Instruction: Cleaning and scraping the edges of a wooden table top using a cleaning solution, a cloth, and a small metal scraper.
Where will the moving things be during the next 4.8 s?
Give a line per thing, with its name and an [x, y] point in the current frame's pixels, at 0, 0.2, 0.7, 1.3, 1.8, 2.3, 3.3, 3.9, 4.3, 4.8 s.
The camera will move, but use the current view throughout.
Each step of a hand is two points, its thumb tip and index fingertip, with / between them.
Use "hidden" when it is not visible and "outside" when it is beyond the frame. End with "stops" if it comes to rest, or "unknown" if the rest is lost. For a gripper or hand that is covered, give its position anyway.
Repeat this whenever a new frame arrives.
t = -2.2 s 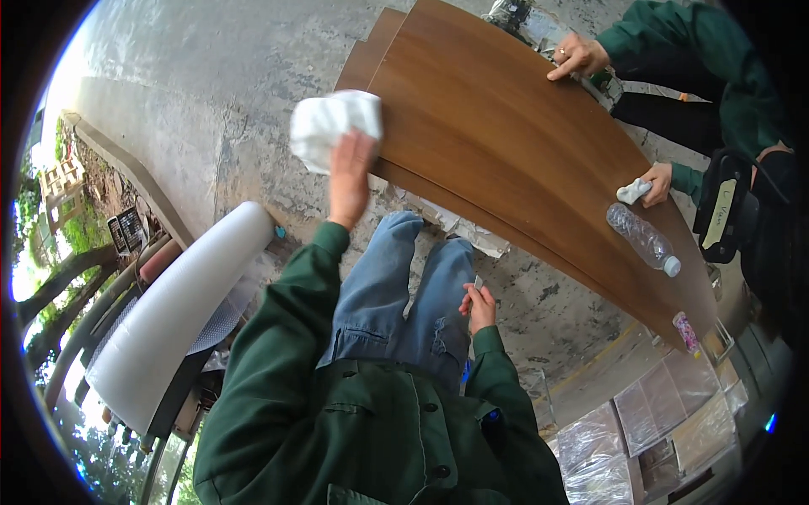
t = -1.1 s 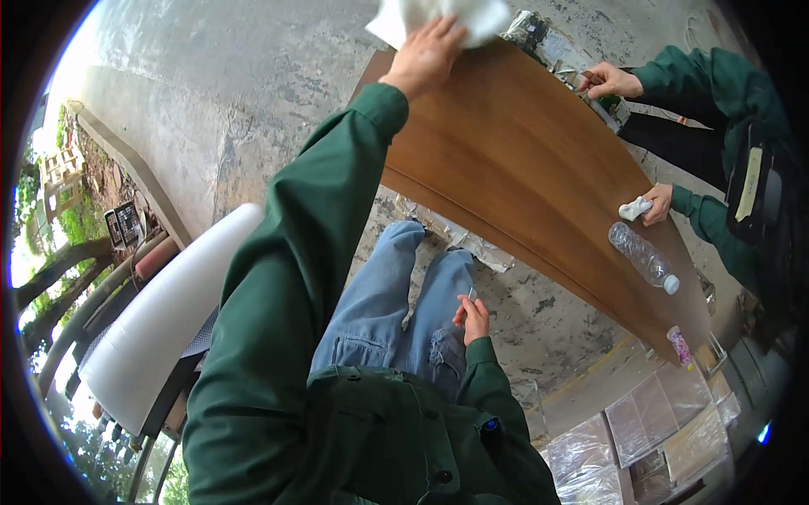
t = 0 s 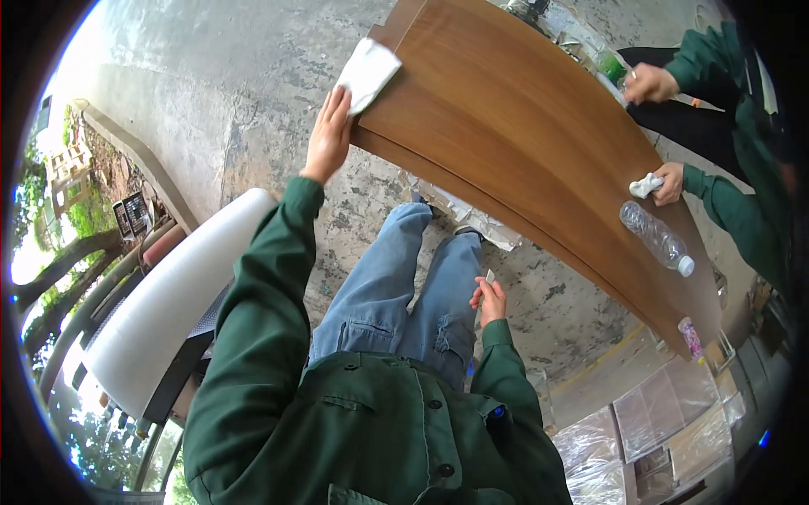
white cloth: [367, 74] [348, 123] [489, 248] [574, 219] [494, 159] [476, 212] [593, 231] [427, 135] [497, 157] [387, 96]
small metal scraper blade: [488, 278] [482, 277] [489, 299] [499, 305] [514, 318] [519, 320] [519, 322] [534, 320] [557, 265] [508, 198]
left hand: [353, 117]/[354, 91] [378, 168]/[378, 142] [464, 236]/[465, 237] [541, 260]/[567, 249] [460, 207]/[489, 201] [505, 243]/[518, 222] [591, 276]/[596, 273] [460, 178]/[464, 172] [522, 216]/[522, 205] [420, 152]/[414, 138]
right hand: [482, 280]/[477, 279] [476, 279]/[471, 278] [481, 300]/[476, 299] [493, 309]/[487, 309] [509, 321]/[503, 321] [513, 321]/[507, 320] [515, 322]/[509, 323] [533, 320]/[527, 321] [556, 276]/[562, 265] [505, 217]/[522, 197]

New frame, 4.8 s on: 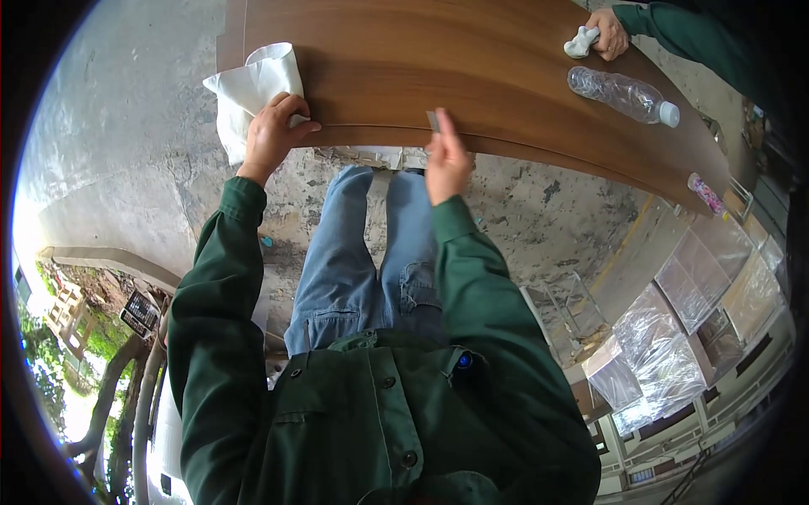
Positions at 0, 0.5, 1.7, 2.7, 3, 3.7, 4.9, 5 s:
white cloth: [255, 93] [249, 94] [222, 167] [175, 70] [237, 69] [371, 79] [357, 111] [380, 107]
small metal scraper blade: [434, 121] [459, 122] [351, 120] [305, 165] [334, 181] [452, 224] [452, 215] [451, 215]
left hand: [315, 125]/[302, 115] [312, 124]/[298, 113] [209, 171]/[209, 164] [185, 84]/[186, 69] [249, 115]/[239, 93] [372, 132]/[374, 118] [416, 125]/[409, 107] [453, 131]/[444, 114]
right hand: [441, 142]/[447, 113] [461, 138]/[468, 116] [350, 139]/[351, 110] [312, 177]/[310, 154] [341, 192]/[340, 169] [454, 234]/[456, 216] [453, 226]/[454, 207] [454, 226]/[455, 207]

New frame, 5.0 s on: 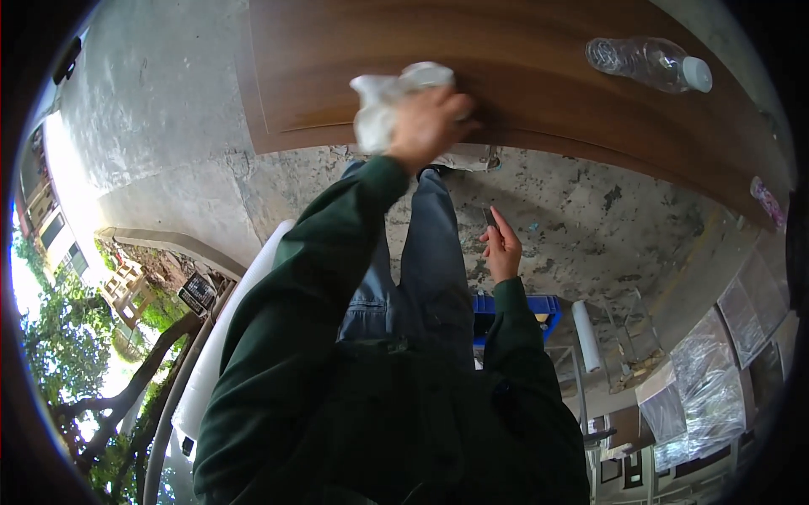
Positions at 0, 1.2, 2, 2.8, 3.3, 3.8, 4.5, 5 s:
white cloth: [397, 104] [468, 91] [221, 118] [411, 84] [620, 122] [540, 99] [194, 188] [258, 36]
small metal scraper blade: [488, 217] [469, 221] [417, 214] [454, 230] [490, 250] [481, 239] [423, 222] [378, 209]
left hand: [475, 124]/[464, 107] [502, 138]/[513, 129] [220, 117]/[207, 116] [421, 128]/[427, 118] [633, 153]/[643, 150] [551, 145]/[563, 136] [192, 183]/[190, 181] [275, 56]/[274, 38]
right hand: [490, 229]/[492, 208] [470, 230]/[473, 209] [419, 225]/[420, 203] [456, 240]/[459, 221] [486, 258]/[495, 242] [480, 250]/[487, 232] unknown

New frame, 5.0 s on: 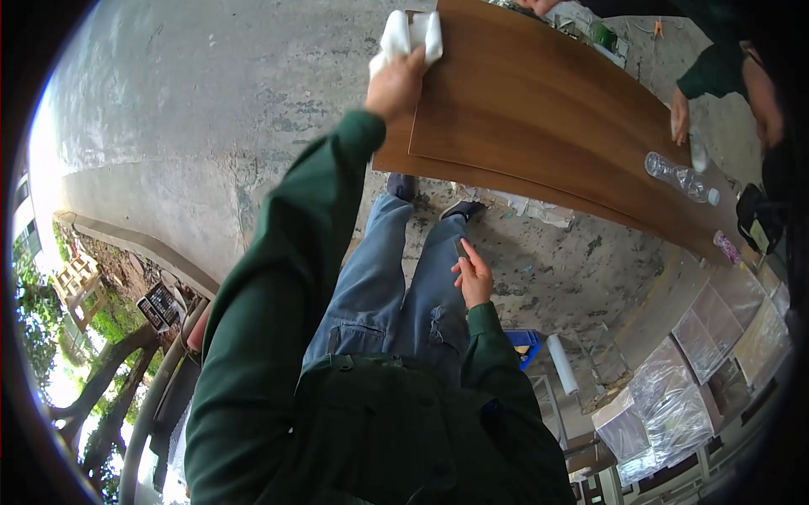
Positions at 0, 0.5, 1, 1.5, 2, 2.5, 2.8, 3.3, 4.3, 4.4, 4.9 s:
white cloth: [407, 42] [290, 249] [427, 32] [300, 230] [378, 162] [408, 163] [438, 145] [586, 186] [535, 188] [554, 199] [623, 221]
small metal scraper blade: [460, 249] [458, 248] [460, 252] [460, 251] [460, 253] [454, 248] [465, 252] [528, 292] [560, 285] [564, 277] [581, 270]
left hand: [418, 71]/[423, 53] [282, 219]/[285, 216] [466, 43]/[463, 36] [294, 206]/[290, 205] [428, 191]/[402, 143] [439, 174]/[447, 155] [482, 169]/[482, 163] [602, 203]/[604, 199] [529, 216]/[548, 196] [547, 220]/[568, 206] [614, 235]/[632, 228]
right hand: [460, 260]/[461, 240] [459, 257]/[460, 238] [459, 261]/[461, 243] [462, 262]/[464, 243] [460, 262]/[463, 245] [456, 259]/[457, 241] [466, 261]/[469, 243] [526, 299]/[531, 286] [561, 291]/[563, 278] [564, 284]/[566, 270] [581, 276]/[582, 263]

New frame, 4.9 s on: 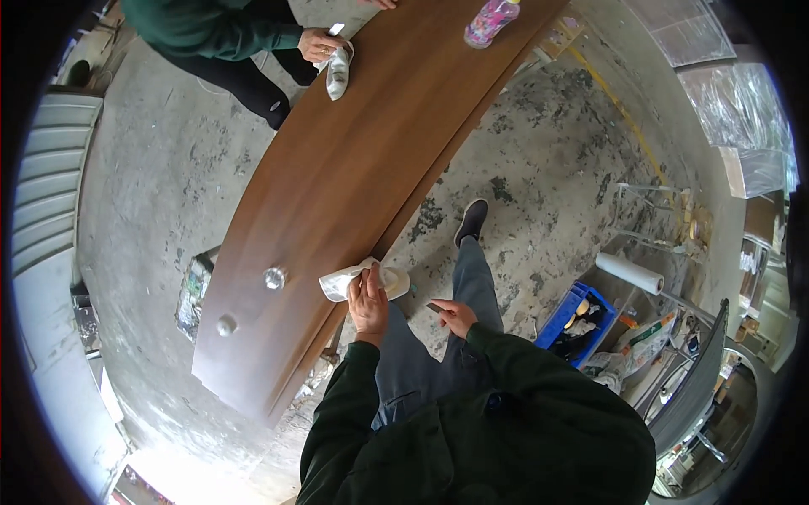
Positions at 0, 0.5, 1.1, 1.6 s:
white cloth: [358, 282] [479, 102] [512, 166] [398, 217]
small metal scraper blade: [434, 307] [543, 237] [553, 230] [531, 223]
left hand: [377, 290]/[373, 265] [500, 106]/[501, 95] [493, 149]/[491, 143] [423, 194]/[411, 185]
right hand: [439, 312]/[429, 300] [546, 242]/[540, 230] [557, 237]/[549, 227] [538, 228]/[528, 218]

